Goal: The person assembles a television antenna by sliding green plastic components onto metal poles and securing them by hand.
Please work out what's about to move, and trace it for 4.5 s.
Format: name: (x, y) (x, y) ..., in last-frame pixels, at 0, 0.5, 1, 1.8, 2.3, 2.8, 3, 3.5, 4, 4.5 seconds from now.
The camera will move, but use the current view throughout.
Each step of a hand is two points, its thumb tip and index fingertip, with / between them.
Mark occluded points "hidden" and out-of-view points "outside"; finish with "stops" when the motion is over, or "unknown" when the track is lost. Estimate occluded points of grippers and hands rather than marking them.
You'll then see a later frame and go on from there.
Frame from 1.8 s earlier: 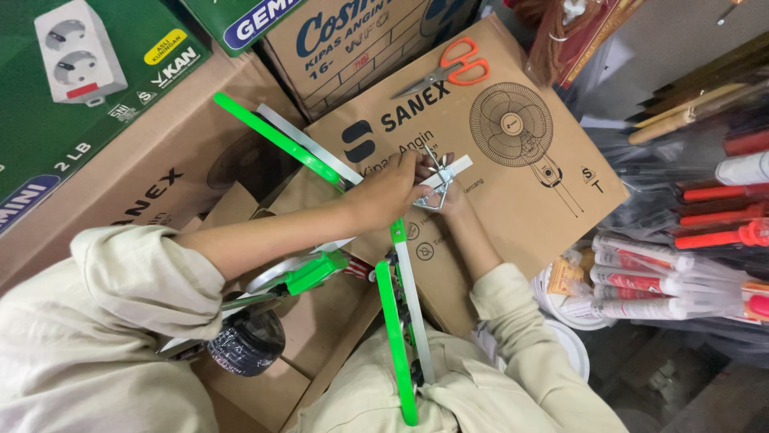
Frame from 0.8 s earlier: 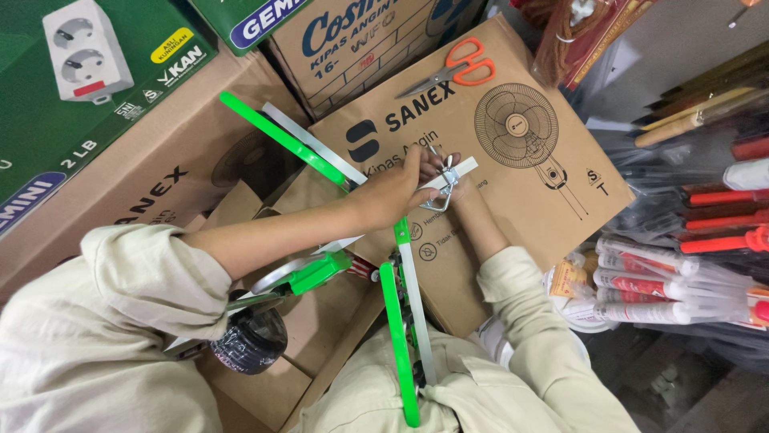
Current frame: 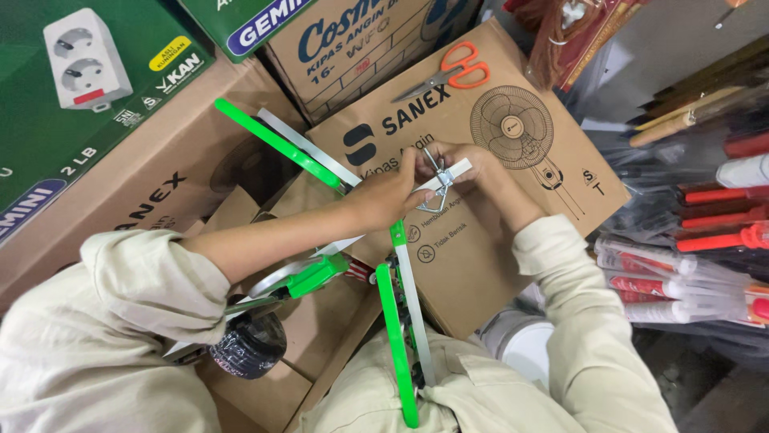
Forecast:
left hand: (428, 193)/(411, 170) (426, 185)/(415, 162) (420, 184)/(419, 152) (429, 204)/(423, 156) (428, 204)/(421, 159) (429, 206)/(420, 157) (430, 205)/(420, 159) (412, 219)/(411, 156) (408, 223)/(366, 203) (408, 225)/(367, 201)
right hand: (439, 171)/(421, 172) (438, 162)/(417, 156) (484, 150)/(454, 127) (447, 180)/(441, 164) (436, 151)/(423, 145) (440, 139)/(417, 148) (436, 164)/(417, 155) (433, 164)/(415, 152) (409, 158)/(390, 167) (414, 171)/(389, 173)

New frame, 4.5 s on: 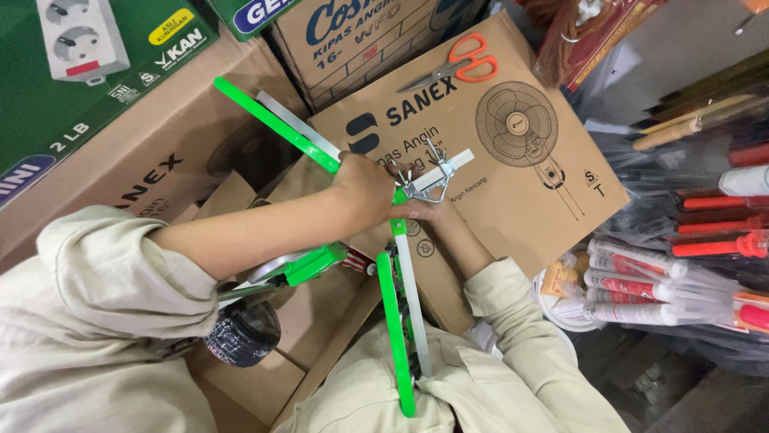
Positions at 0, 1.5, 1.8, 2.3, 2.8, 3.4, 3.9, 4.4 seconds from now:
small green end cap: hidden hidden hidden (482, 160) (473, 147) stops
left hand: (411, 218)/(370, 192) (413, 199)/(385, 195) stops
right hand: (417, 163)/(391, 164) (455, 163)/(457, 136) (416, 199)/(415, 184) (493, 157)/(485, 153) (484, 151)/(475, 140) stops

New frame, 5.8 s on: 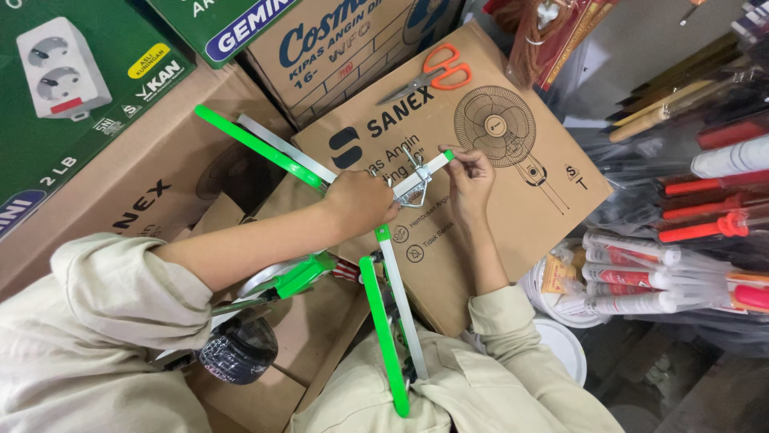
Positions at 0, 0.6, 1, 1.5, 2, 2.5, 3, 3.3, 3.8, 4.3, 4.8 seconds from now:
left hand: (395, 208)/(371, 207) (393, 209)/(371, 207) (390, 208)/(370, 208) (388, 210)/(370, 211) (389, 209)/(371, 210) (390, 208)/(372, 208) (375, 210)/(369, 208) (372, 209)/(369, 207) (394, 209)/(375, 202) stops
right hand: (454, 159)/(457, 159) (453, 162)/(455, 161) (451, 163)/(453, 162) (453, 160)/(458, 160) (454, 161)/(459, 161) (450, 167)/(450, 163) (450, 175)/(447, 155) (460, 163)/(457, 145) (435, 195)/(435, 174) (428, 152)/(406, 163) (424, 173)/(419, 171)

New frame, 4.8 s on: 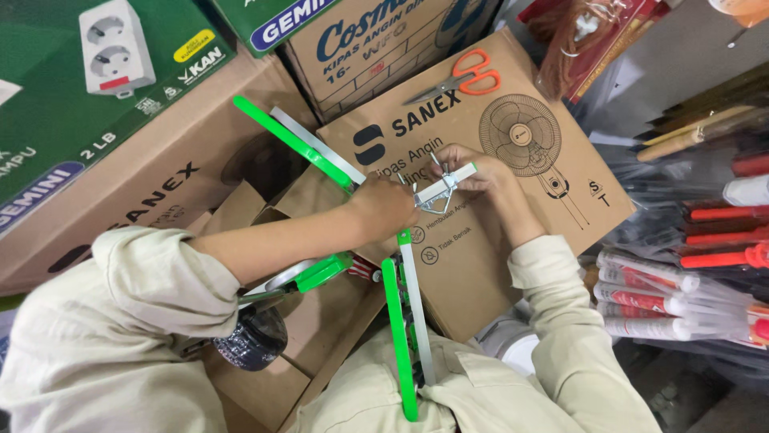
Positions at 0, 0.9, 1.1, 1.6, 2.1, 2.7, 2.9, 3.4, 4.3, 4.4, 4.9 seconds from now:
left hand: (414, 215)/(396, 208) (410, 220)/(380, 194) (410, 217)/(377, 197) (412, 217)/(386, 198) (410, 214)/(382, 196) (394, 231)/(352, 214) (351, 272)/(325, 257) (328, 264)/(337, 256) (349, 275)/(354, 270) stops
right hand: (447, 177)/(442, 174) (419, 175)/(400, 182) (419, 181)/(397, 185) (419, 177)/(393, 186) (441, 215)/(420, 188) (413, 203)/(410, 190) (430, 221)/(414, 192) (411, 232)/(412, 227) (407, 214)/(402, 193) (399, 213)/(394, 200) (394, 204)/(406, 190)

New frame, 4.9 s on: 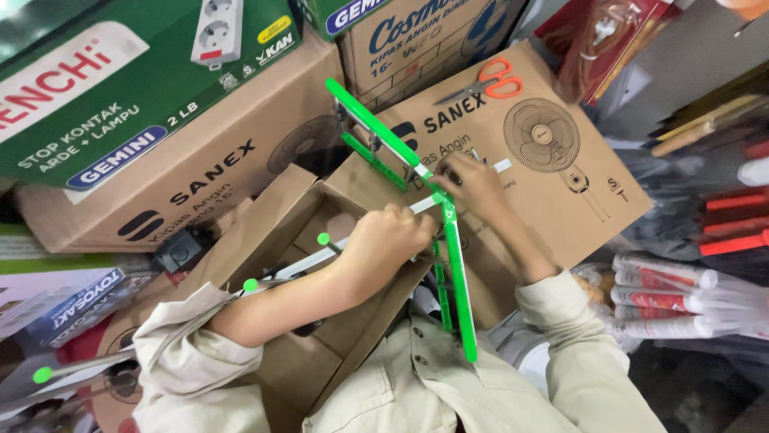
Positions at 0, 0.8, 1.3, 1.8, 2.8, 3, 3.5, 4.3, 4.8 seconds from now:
green and silver TV antenna: (411, 210) (406, 236) (447, 240) (469, 237) (477, 225) (467, 226) (465, 228) (531, 231) (529, 191)
wrapped black cable coil: (300, 322) (300, 322) (300, 322) (300, 322) (300, 322) (352, 289) (356, 276) (401, 289) (458, 203)
left hand: (400, 239)/(409, 230) (410, 255)/(415, 254) (464, 249)/(471, 252) (500, 217)/(510, 221) (422, 311)/(438, 296) (335, 304)/(334, 306) (355, 281)/(329, 245) (482, 346)/(421, 247) (570, 200)/(561, 120)
right hand: (432, 182)/(442, 170) (445, 259)/(438, 211) (500, 222)/(503, 208) (511, 252)/(531, 211) (539, 249)/(544, 212) (525, 254)/(531, 214) (516, 253)/(524, 213) (554, 233)/(566, 191) (524, 185)/(524, 166)

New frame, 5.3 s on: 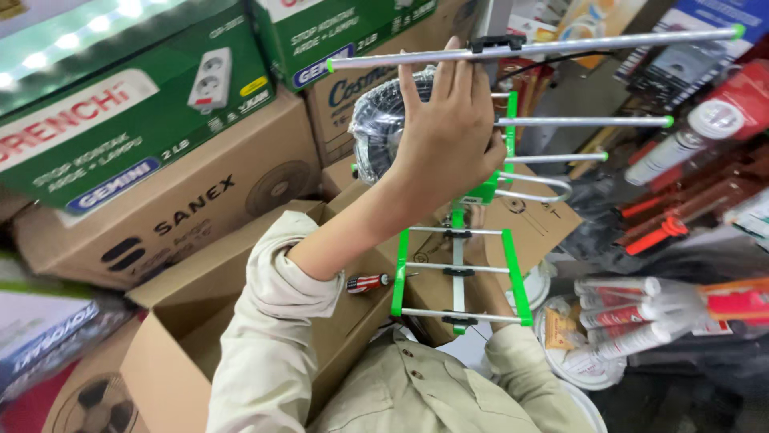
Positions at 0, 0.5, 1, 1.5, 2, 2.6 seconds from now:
green and silver TV antenna: (463, 180) (472, 182) (479, 175) (473, 181) (478, 174) (468, 159)
wrapped black cable coil: (408, 130) (459, 125) (481, 132) (476, 155) (481, 149) (473, 136)
left hand: (495, 132)/(474, 67) (541, 123)/(510, 47) (516, 116)/(509, 60) (504, 91)/(520, 80) (493, 90)/(508, 79) (513, 55)/(522, 56)
right hand: (474, 202)/(474, 197) (468, 217)/(473, 206) (466, 221)/(469, 212) (463, 216)/(464, 208) (474, 223)/(472, 217) (593, 135)/(596, 125)

